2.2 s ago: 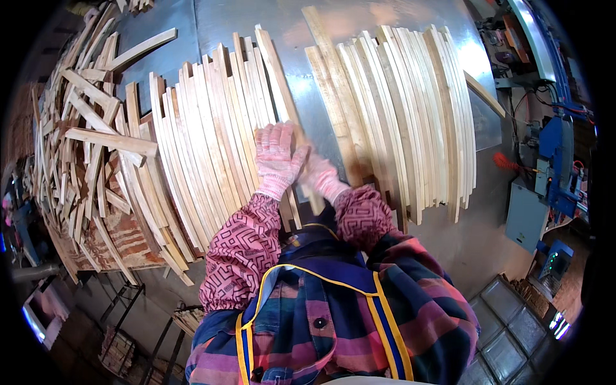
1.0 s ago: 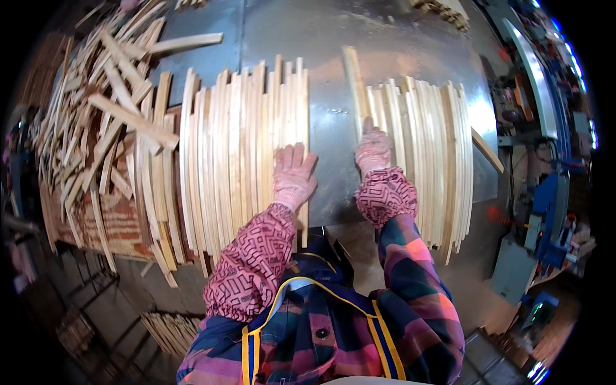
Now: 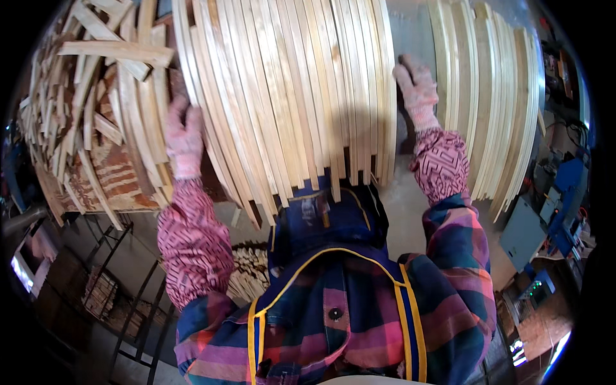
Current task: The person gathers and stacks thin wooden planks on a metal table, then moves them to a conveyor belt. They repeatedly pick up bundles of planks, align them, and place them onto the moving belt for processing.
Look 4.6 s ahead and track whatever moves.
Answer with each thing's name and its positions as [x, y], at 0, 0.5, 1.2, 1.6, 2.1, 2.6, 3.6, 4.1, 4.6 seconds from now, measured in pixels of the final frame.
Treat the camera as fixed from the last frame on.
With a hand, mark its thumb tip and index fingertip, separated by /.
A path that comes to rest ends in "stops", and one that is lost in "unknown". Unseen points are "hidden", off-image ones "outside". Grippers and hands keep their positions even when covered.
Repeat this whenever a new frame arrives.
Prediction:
wide bundle of pale planks: [289, 87] [297, 134] [297, 188] [369, 218] [391, 262] [388, 234] [561, 102] [550, 55] hidden
left hand: [196, 110]/[184, 100] [201, 110]/[180, 95] [235, 143]/[239, 124] [240, 160]/[257, 115] [290, 125]/[305, 88] [347, 128]/[388, 102] [541, 56]/[537, 41] unknown
right hand: [393, 71]/[404, 55] [388, 89]/[396, 60] [412, 142]/[402, 133] [427, 217]/[435, 166] [393, 291]/[442, 272] [378, 268]/[406, 261] [557, 158]/[562, 147] [563, 90]/[561, 86] unknown

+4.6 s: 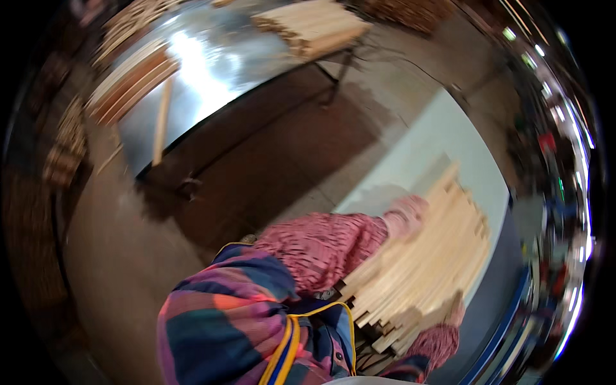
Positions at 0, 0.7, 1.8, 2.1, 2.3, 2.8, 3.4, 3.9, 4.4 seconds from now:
wide bundle of pale planks: [428, 260] [447, 279] stops
layered stack of planks: [133, 82] [133, 82] [133, 82] [133, 82] [133, 82] [133, 82] [144, 58] [156, 74] [153, 85]
single tan plank: [163, 117] [163, 117] [174, 96] [165, 84] [166, 86] [172, 72] [160, 87] [160, 85] [167, 78]
left hand: [418, 215]/[418, 205] [240, 155]/[244, 139] [130, 115]/[135, 117] [142, 110]/[147, 115] [139, 110]/[143, 113] [147, 114]/[151, 116] [121, 47]/[120, 45] [137, 46]/[137, 49] [122, 78]/[126, 75]
right hand: [460, 293]/[458, 294] [285, 64]/[302, 57] [167, 116]/[181, 109] [166, 94]/[168, 95] [167, 94]/[168, 97] [184, 75]/[174, 80] [153, 96]/[152, 100] [145, 89]/[162, 97] [152, 86]/[170, 90]

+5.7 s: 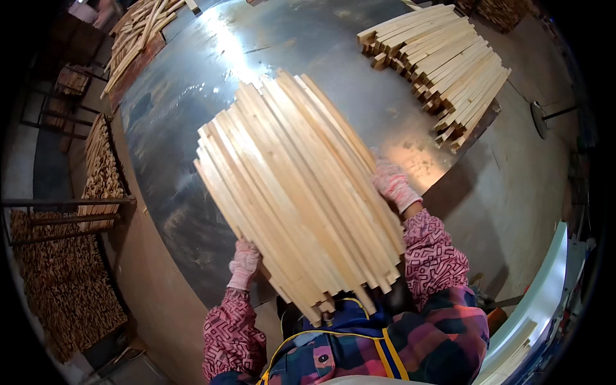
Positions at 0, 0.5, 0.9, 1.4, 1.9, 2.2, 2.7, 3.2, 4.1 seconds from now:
layered stack of planks: [298, 193] [345, 160] [359, 160] [358, 164] [358, 164] [358, 164] [359, 160] [362, 161] [375, 152]
single tan plank: [356, 154] [397, 110] [420, 114] [412, 235] [217, 258] [215, 273] [216, 275] [216, 275] hidden
left hand: [260, 244]/[253, 233] [322, 208]/[288, 191] [314, 221]/[297, 206] [294, 269]/[285, 246] [253, 287]/[234, 277] [248, 278]/[223, 270] [324, 204]/[300, 186] [335, 206]/[298, 201] [417, 170]/[410, 166]
right hand: [369, 167]/[378, 156] [414, 128]/[417, 120] [440, 136]/[442, 130] [420, 227]/[406, 198] [291, 304]/[296, 273] [419, 274]/[420, 257] [436, 170]/[442, 142] [419, 161]/[420, 131] [535, 197]/[521, 157]

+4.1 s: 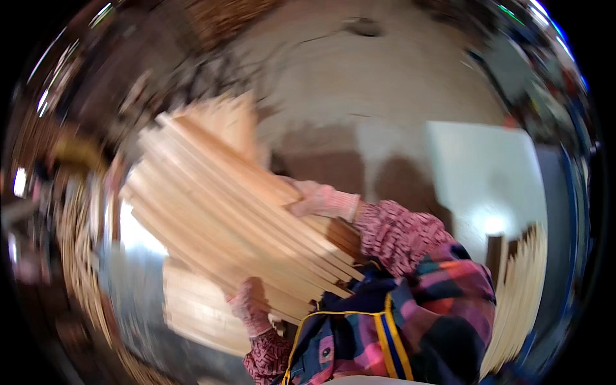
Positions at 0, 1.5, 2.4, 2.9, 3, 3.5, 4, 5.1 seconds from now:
wide bundle of pale planks: [515, 298] [515, 298] [515, 298] [515, 298] [515, 298] [515, 298] [515, 298] outside
narrow bundle of planks: [236, 217] [438, 135] [517, 252] [530, 257] [531, 248] [536, 247] [533, 253] [535, 243]
left hand: [230, 285]/[234, 277] [376, 121]/[392, 104] [535, 215]/[533, 219] [545, 233]/[544, 239] [545, 236]/[543, 240] [546, 241]/[543, 244] [532, 282]/[536, 289] [462, 380]/[473, 378]
right hand: [290, 216]/[270, 183] [440, 198]/[467, 190] [521, 270]/[517, 279] [532, 258]/[522, 279] [526, 260]/[517, 279] [541, 250]/[533, 266] [517, 260]/[512, 272] outside

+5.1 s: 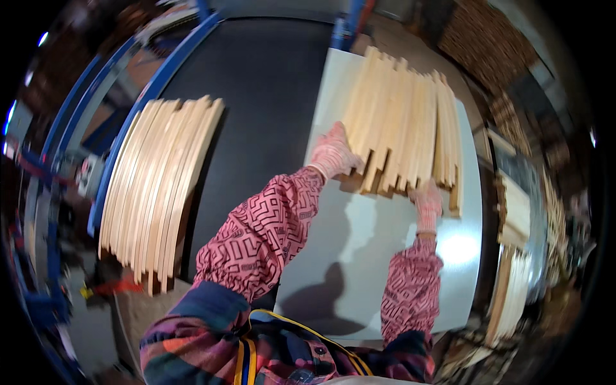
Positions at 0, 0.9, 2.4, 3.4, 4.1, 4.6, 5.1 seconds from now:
wide bundle of pale planks: [399, 125] [237, 206] [242, 199] stops
single brownish plank: hidden [318, 216] [387, 204] stops
left hand: [358, 164]/[341, 138] [233, 312]/[228, 287] [131, 256]/[124, 244] [94, 215]/[90, 213] [126, 220]/[124, 198] [109, 213]/[105, 204] [90, 183]/[85, 172]
right hand: [413, 193]/[425, 187] [309, 289]/[319, 276] [367, 269]/[391, 247] [111, 229]/[117, 202] [327, 213]/[338, 210] [139, 161]/[145, 160] [156, 155]/[165, 152]

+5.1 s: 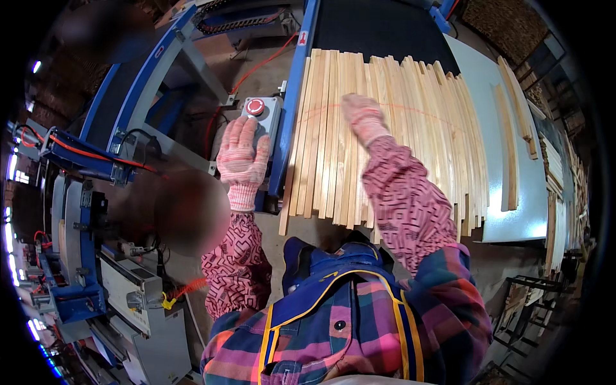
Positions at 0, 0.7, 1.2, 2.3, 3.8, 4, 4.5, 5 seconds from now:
red marker crayon: hidden [325, 206] [257, 181] hidden hidden hidden hidden hidden
left hand: [266, 138]/[255, 121] [302, 192]/[298, 166] [252, 189]/[248, 180] [433, 224]/[431, 201] [507, 138]/[499, 122] [516, 158]/[513, 150] [538, 157]/[535, 146] [547, 159]/[544, 151]
right hand: [346, 106]/[348, 104] [330, 216]/[334, 184] [329, 239]/[333, 213] [432, 284]/[434, 271] [525, 252]/[523, 250] [533, 236]/[532, 233] [542, 188]/[542, 193] [538, 182]/[533, 187]

